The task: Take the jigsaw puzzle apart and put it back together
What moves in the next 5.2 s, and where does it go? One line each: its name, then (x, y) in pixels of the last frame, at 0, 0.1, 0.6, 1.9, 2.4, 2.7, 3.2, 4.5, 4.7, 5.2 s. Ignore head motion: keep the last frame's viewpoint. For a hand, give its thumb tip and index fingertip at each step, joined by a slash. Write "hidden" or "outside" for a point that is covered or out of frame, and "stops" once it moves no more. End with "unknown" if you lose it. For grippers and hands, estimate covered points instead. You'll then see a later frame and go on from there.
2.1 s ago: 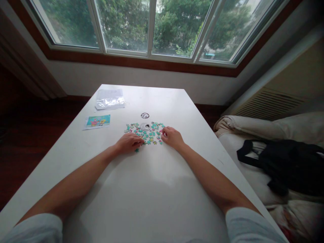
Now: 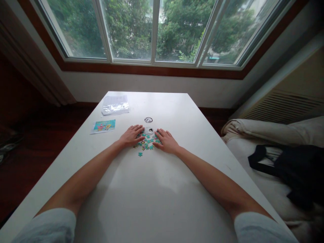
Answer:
left hand: (144, 138)/(145, 128) (145, 138)/(146, 129) (147, 148)/(149, 133) (145, 140)/(147, 131) (141, 135)/(144, 131) (133, 131)/(136, 127) (135, 132)/(138, 131) (143, 135)/(139, 139) (141, 136)/(140, 139) (138, 139)/(138, 143)
right hand: (154, 143)/(154, 132) (154, 144)/(155, 132) (154, 145)/(154, 134) (155, 144)/(153, 134) (162, 136)/(158, 131) (168, 132)/(166, 129) (166, 134)/(165, 131) (161, 138)/(163, 139) (161, 139)/(165, 142) (156, 146)/(159, 148)

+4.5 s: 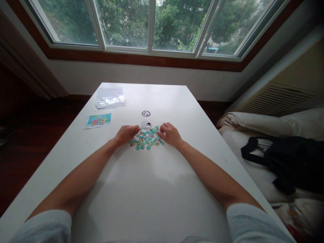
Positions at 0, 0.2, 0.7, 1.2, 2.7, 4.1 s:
left hand: (140, 130)/(136, 133) (138, 131)/(137, 133) (135, 134)/(135, 137) (141, 137)/(142, 135) (141, 137)/(144, 135) (138, 144)/(144, 132)
right hand: (158, 132)/(160, 133) (158, 133)/(162, 136) (153, 140)/(157, 142) (146, 151)/(142, 149) (151, 143)/(148, 143) (146, 151)/(143, 147)

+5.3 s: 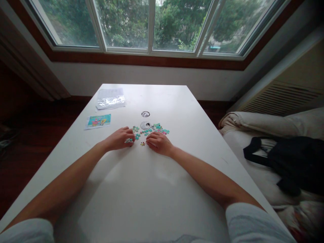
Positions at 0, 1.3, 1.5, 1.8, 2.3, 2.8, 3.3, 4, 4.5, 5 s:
left hand: (133, 143)/(134, 142) (137, 139)/(142, 139) (139, 140)/(142, 139) (141, 139)/(142, 138) (140, 140)/(141, 140) (141, 142)/(142, 141) stops

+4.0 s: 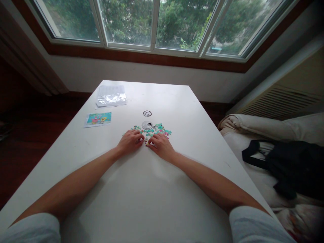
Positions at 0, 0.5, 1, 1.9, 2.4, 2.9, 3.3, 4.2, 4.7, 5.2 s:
left hand: (142, 141)/(144, 141) (143, 141)/(144, 141) (144, 141)/(145, 142) (144, 146)/(150, 146) (144, 150)/(150, 148) (144, 148)/(151, 148) (145, 146)/(151, 146) (142, 144)/(145, 146) (143, 146)/(146, 148) (143, 146)/(147, 148)
right hand: (147, 146)/(150, 145) (147, 145)/(149, 144) (147, 144)/(149, 144) (166, 128)/(164, 127) (167, 130)/(165, 129) (166, 128)/(164, 124) (165, 128)/(164, 126) (154, 138)/(153, 138) (161, 147)/(163, 145) (160, 147)/(159, 144)

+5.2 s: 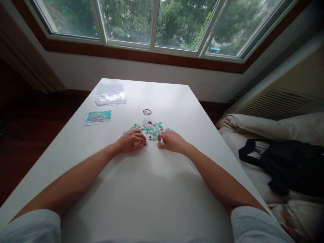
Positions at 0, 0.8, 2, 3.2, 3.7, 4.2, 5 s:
yellow-green jigsaw piece: (158, 144) (159, 138) (160, 139) (149, 142) stops
right hand: (160, 145)/(159, 142) (161, 140)/(158, 139) (162, 140)/(161, 139) (152, 142)/(151, 142) (151, 141)/(151, 142) (156, 137)/(155, 135) (162, 134)/(161, 135)

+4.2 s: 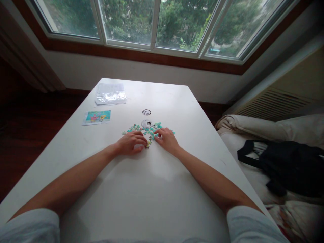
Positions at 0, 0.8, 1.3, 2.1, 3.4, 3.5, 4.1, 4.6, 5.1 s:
left hand: (143, 148)/(148, 148) (144, 149)/(148, 148) (144, 148)/(148, 149) (143, 149)/(149, 149) (147, 139)/(146, 140) (146, 138)/(145, 140) (143, 139)/(143, 141) (143, 139)/(142, 141) (145, 141)/(144, 140)
right hand: (155, 137)/(155, 135) (161, 134)/(160, 135) (166, 130)/(164, 131) (165, 136)/(166, 135) (150, 140)/(151, 141) (150, 140)/(151, 141) (148, 146)/(149, 142) stops

